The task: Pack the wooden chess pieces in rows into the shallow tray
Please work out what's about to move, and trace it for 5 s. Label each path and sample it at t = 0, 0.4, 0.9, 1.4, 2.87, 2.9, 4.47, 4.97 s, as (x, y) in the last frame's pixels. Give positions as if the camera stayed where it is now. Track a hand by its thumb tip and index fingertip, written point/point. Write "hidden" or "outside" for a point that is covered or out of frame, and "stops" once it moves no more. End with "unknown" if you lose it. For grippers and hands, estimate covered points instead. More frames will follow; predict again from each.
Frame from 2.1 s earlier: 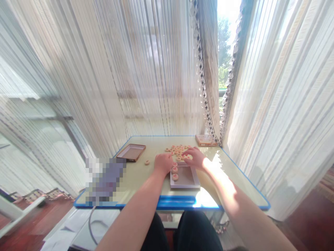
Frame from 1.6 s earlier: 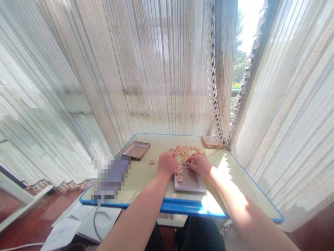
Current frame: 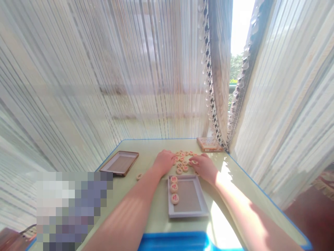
left hand: (174, 157)/(176, 160) (177, 159)/(179, 161) (179, 161)/(184, 160) (178, 160)/(177, 162) (174, 158)/(176, 156) (174, 158)/(177, 157) (174, 162)/(174, 161) (175, 166)/(177, 165)
right hand: (191, 162)/(189, 161) (191, 162)/(189, 162) (188, 167)/(186, 168) (189, 164)/(187, 165) (189, 166)/(187, 161) (188, 166)/(187, 161) (197, 163)/(191, 160) (210, 164)/(205, 159)

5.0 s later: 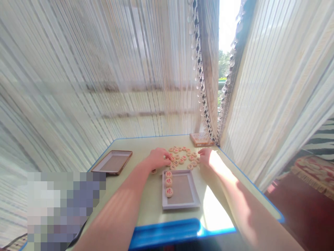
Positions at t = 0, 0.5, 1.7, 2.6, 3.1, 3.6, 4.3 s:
left hand: (169, 163)/(171, 161) (170, 164)/(171, 162) (163, 164)/(164, 162) (164, 165)/(164, 162) (173, 162)/(172, 159) (177, 162)/(174, 162) (164, 167)/(165, 169)
right hand: (202, 158)/(198, 155) (195, 158)/(192, 156) (187, 161)/(184, 162) (187, 161)/(184, 162) (182, 161)/(178, 156) (179, 161)/(177, 160) (181, 173)/(179, 173)

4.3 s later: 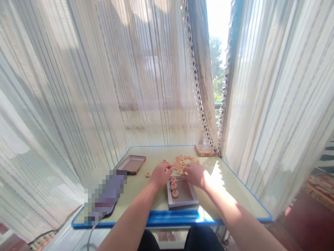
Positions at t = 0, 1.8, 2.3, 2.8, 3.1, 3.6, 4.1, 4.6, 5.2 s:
shallow white tray: (182, 192) (187, 186) stops
left hand: (173, 167)/(173, 170) (172, 172)/(172, 177) stops
right hand: (186, 174)/(184, 174) (184, 187)/(183, 182) (186, 181)/(182, 185) (185, 180)/(175, 183) (192, 183)/(188, 188) unknown

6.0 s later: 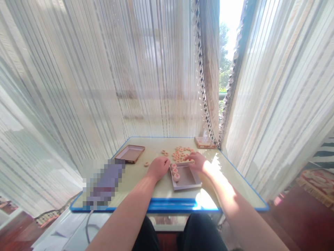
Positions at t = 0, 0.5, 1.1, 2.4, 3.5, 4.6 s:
left hand: (169, 161)/(168, 167) (174, 150)/(176, 152) (186, 153)/(186, 155) (189, 152)/(186, 153) (179, 153)/(176, 157) (174, 155)/(173, 161)

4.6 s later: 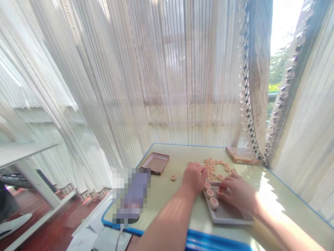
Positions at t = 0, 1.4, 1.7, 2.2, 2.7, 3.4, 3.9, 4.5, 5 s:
round wooden chess piece with red character: hidden (226, 210) (226, 211) (220, 210) stops
right hand: (219, 191)/(222, 194) (228, 209)/(224, 205) (229, 207)/(225, 207) (224, 211)/(221, 204) (219, 203)/(218, 201) (216, 202)/(216, 199) (216, 203)/(214, 197) (215, 204)/(213, 201) (216, 203)/(212, 200)

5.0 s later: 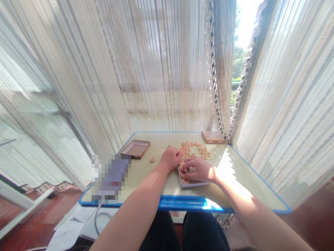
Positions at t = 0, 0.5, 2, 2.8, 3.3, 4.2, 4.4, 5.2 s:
round wooden chess piece with red character: hidden (188, 174) (185, 180) stops
left hand: (181, 152)/(179, 160) (181, 152)/(179, 159) (182, 152)/(180, 159) (182, 152)/(180, 159) (182, 152)/(179, 159) (177, 151)/(179, 151) (173, 148)/(178, 146) (196, 142)/(195, 143)
right hand: (184, 175)/(182, 174) (192, 172)/(189, 176) (183, 175)/(186, 174) (182, 175)/(184, 174) (183, 172)/(184, 174) (198, 151)/(196, 152) (201, 152)/(198, 152) (200, 143)/(198, 144)

